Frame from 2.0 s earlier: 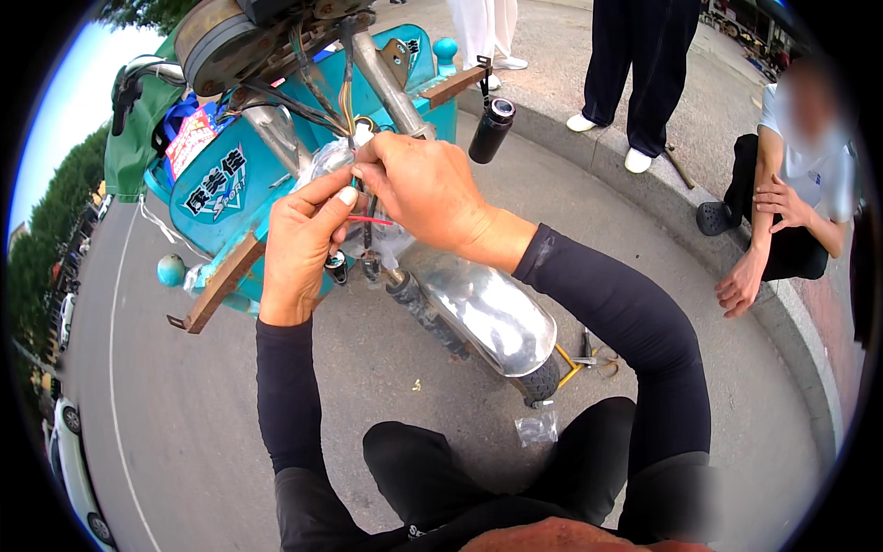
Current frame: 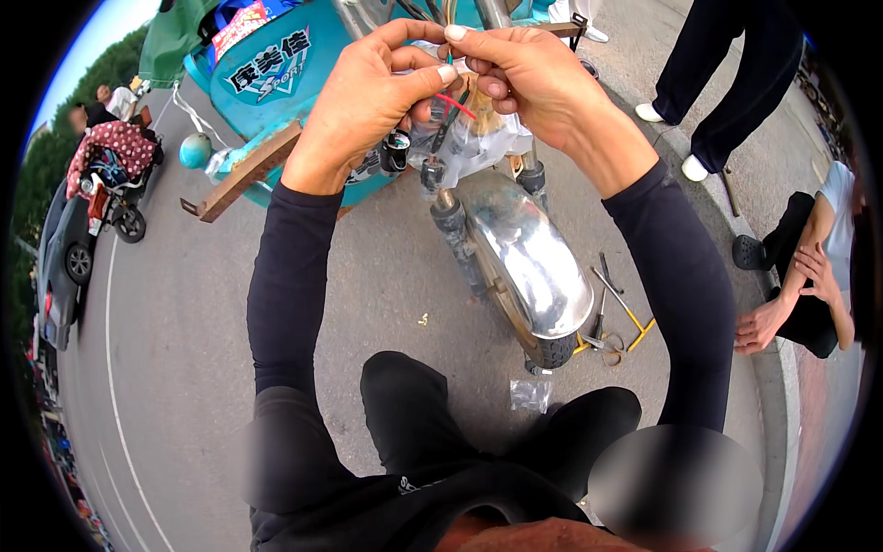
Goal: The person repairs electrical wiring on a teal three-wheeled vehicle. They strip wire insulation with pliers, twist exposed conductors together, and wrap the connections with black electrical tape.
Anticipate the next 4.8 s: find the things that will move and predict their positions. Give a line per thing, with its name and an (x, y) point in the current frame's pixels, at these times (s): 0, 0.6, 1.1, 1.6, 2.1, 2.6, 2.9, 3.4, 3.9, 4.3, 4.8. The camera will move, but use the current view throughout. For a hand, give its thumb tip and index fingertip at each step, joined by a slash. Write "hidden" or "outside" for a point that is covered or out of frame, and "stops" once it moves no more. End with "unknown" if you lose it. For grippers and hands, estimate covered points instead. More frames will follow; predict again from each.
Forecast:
roll of black electrical tape with yellow core: hidden hidden hidden hidden (543, 279) (566, 262) (589, 244) (671, 176) (613, 216) (602, 214) (612, 213)
ignition switch with red, green and black wires: (411, 121) (415, 126) (422, 155) (400, 149) (419, 174) (487, 169) (484, 176) stops
left hand: (455, 70)/(447, 41) (470, 89)/(453, 48) (428, 118)/(424, 66) (393, 107)/(402, 84) (406, 164)/(386, 127) (461, 190)/(460, 175) (510, 257)/(525, 247) (617, 211)/(620, 165) (580, 180)/(583, 145) (572, 172)/(577, 144) (571, 188)/(578, 143)
right hand: (451, 33)/(467, 63) (460, 28)/(471, 57) (534, 100)/(528, 94) (572, 224)/(572, 217) (553, 239)/(553, 230) (542, 294)/(539, 291) (532, 298)/(530, 291) (695, 171)/(677, 141) (616, 242)/(619, 164) (592, 233)/(607, 190) (596, 222)/(607, 184)

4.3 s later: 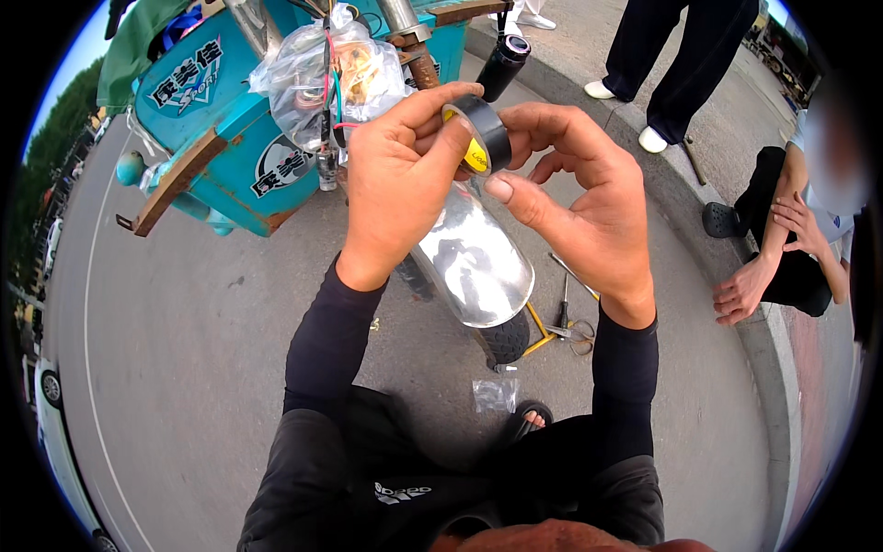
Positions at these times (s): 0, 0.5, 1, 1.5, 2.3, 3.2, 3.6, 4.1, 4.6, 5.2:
roll of black electrical tape with yellow core: (477, 134) (494, 132) (508, 134) (513, 157) (532, 164) (505, 131) (519, 136) (535, 127) (525, 128) (535, 129)
left hand: (467, 117)/(474, 88) (466, 133)/(469, 82) (479, 146)/(484, 105) (470, 146)/(480, 129) (506, 176)/(510, 149) (507, 173)/(508, 147) (513, 174)/(504, 148) (513, 160)/(512, 131) (492, 141)/(497, 113) (508, 163)/(510, 146)
right hand: (498, 180)/(506, 123) (506, 170)/(511, 121) (504, 176)/(513, 132) (503, 186)/(507, 144) (552, 171)/(539, 131) (543, 146)/(542, 130) (542, 141)/(550, 128) (538, 153)/(565, 106) (515, 168)/(542, 98) (536, 153)/(549, 101)

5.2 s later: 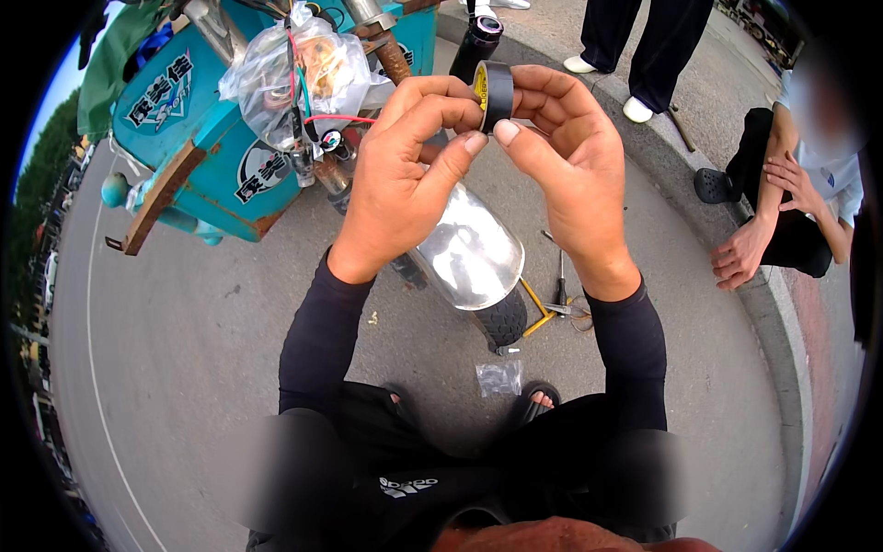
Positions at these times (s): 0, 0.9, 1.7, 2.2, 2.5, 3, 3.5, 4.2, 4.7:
roll of black electrical tape with yellow core: (493, 97) (477, 109) (471, 118) (468, 111) (478, 119) (477, 122) (409, 166) (428, 71) (542, 60)
strip of black electrical tape: hidden hidden hidden hidden hidden hidden (479, 134) (455, 149) (550, 121)
left hand: (478, 139)/(479, 122) (482, 141)/(475, 123) (476, 146)/(480, 119) (474, 143)/(479, 115) (481, 152)/(488, 123) (475, 152)/(476, 129) (324, 162)/(368, 193) (324, 32)/(391, 77) (480, 4)/(497, 60)
right hand: (505, 125)/(514, 72) (501, 130)/(504, 89) (510, 126)/(514, 115) (516, 125)/(514, 112) (517, 128)/(521, 113) (505, 132)/(511, 120) (522, 123)/(530, 118) (539, 97)/(493, 75) (504, 117)/(498, 97)

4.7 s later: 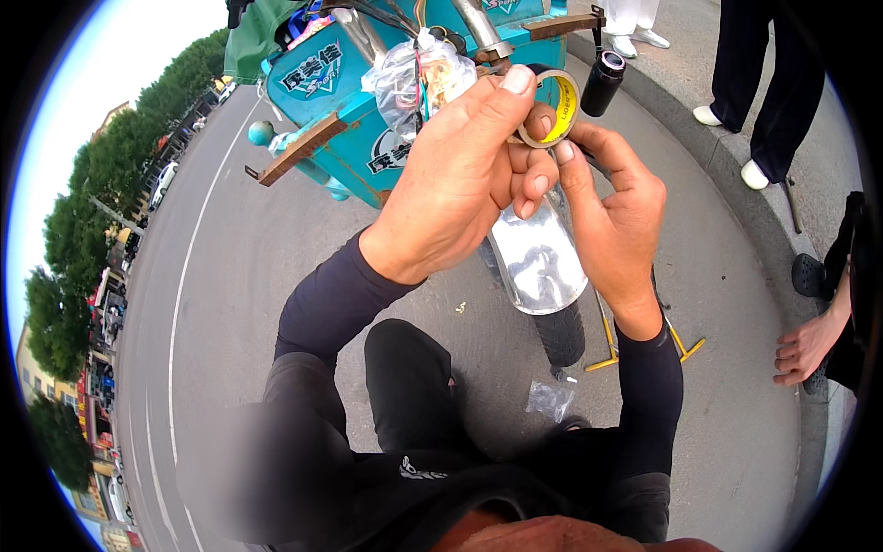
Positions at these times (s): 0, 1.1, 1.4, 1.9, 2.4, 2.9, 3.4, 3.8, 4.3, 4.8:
roll of black electrical tape with yellow core: (544, 106) (418, 242) (449, 295) (447, 321) stops
ignition switch with red, green and black wires: (424, 117) (424, 117) (424, 117) (424, 117) (424, 117) (424, 117) (427, 128) (377, 122) (357, 117) (363, 123)
strip of black electrical tape: (586, 155) (704, 162) (644, 161) (546, 188) (463, 253) (446, 214) (510, 139) (448, 83) (436, 92) (427, 92)
left hand: (507, 65)/(540, 103) (433, 275)/(419, 265) (451, 305)/(451, 296) (443, 280)/(449, 262) (430, 248)/(435, 230) (431, 217)/(424, 216) (439, 99)/(420, 96) (385, 80)/(391, 82) (377, 70)/(400, 68) (384, 74)/(399, 74)
right hand: (560, 148)/(560, 131) (700, 132)/(692, 132) (643, 154)/(635, 145) (540, 179)/(545, 128) (447, 232)/(425, 223) (440, 227)/(442, 225) (504, 138)/(504, 145) (430, 70)/(430, 80) (402, 77)/(411, 88) (401, 80)/(410, 86)

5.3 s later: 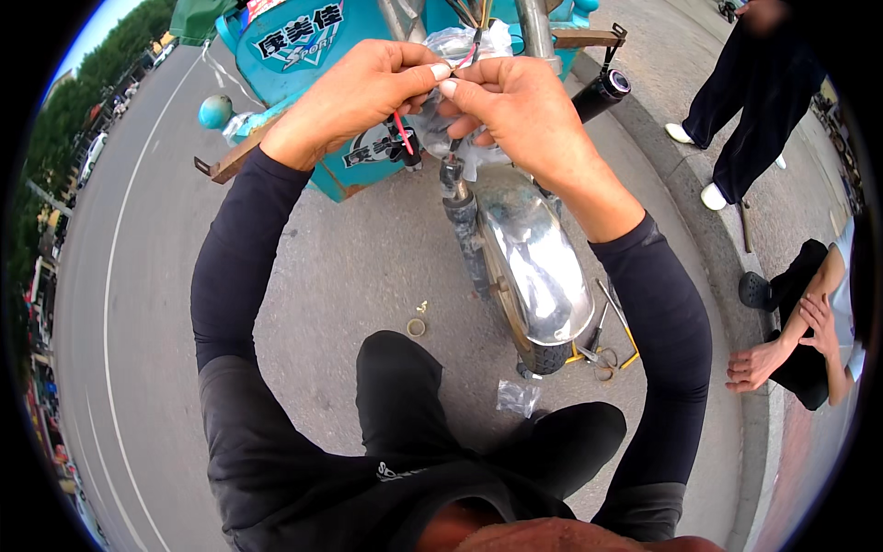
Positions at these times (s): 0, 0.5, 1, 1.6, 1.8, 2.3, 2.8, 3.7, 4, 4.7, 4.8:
ignition switch with red, green and black wires: (406, 135) (405, 125) (426, 129) (377, 128) (382, 118) (391, 122) (399, 123) (381, 126) (388, 119) (407, 123) (406, 127)
strip of black electrical tape: (450, 80) (454, 85) (440, 56) (423, 62) (431, 84) (440, 90) (462, 78) (436, 60) (452, 77) (454, 75) (446, 58)
left hand: (446, 74)/(445, 83) (438, 60)/(434, 73) (428, 80)/(429, 56) (415, 51)/(432, 55) (430, 37)/(442, 58) (447, 45)/(425, 70) (440, 56)/(434, 63) (422, 48)/(438, 52) (435, 45)/(442, 62) (445, 58)/(441, 67) (421, 59)/(418, 54)
right hand: (451, 86)/(451, 94) (464, 96)/(461, 100) (445, 29)/(461, 60) (463, 60)/(445, 73) (459, 56)/(447, 81) (437, 83)/(432, 93) (469, 86)/(470, 101) (466, 61)/(452, 72) (442, 65)/(448, 85) (473, 92)/(472, 94) (464, 62)/(467, 69)

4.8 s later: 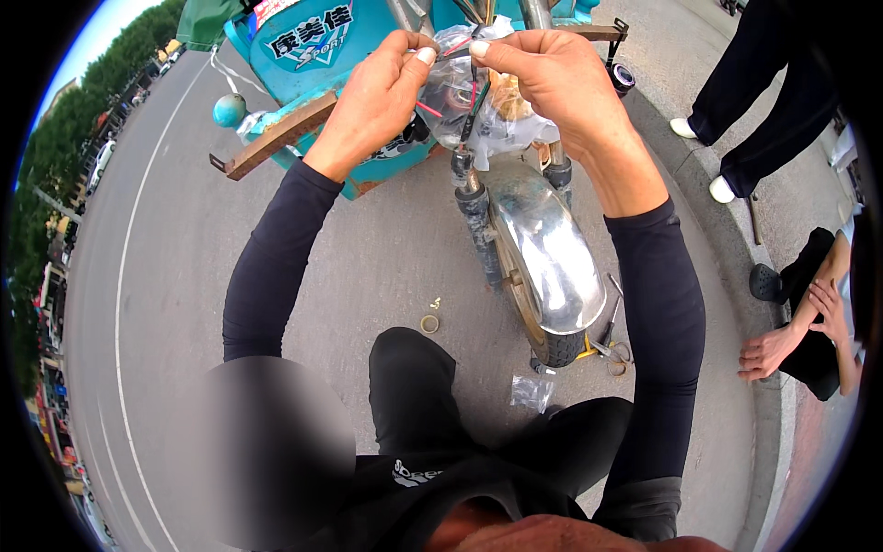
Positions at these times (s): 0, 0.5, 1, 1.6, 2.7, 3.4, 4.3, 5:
ignition switch with red, green and black wires: (421, 120) (417, 116) (413, 111) (428, 127) (431, 128) (463, 124) (431, 134) (441, 131)
strip of black electrical tape: (458, 52) (431, 33) (454, 60) (451, 56) (466, 65) (448, 59) (467, 62) (478, 63)
left hand: (434, 53)/(431, 50) (435, 61)/(429, 46) (448, 37)/(441, 60) (441, 57)/(430, 52) (461, 46)/(461, 68) (454, 83)/(441, 68) (453, 54)/(463, 71) (466, 55)/(460, 76)
right hand: (475, 55)/(478, 63) (444, 17)/(451, 33) (455, 58)/(458, 83) (476, 56)/(489, 60) (462, 80)/(468, 94) (451, 39)/(468, 40) (475, 56)/(476, 81) (489, 67)/(485, 81)

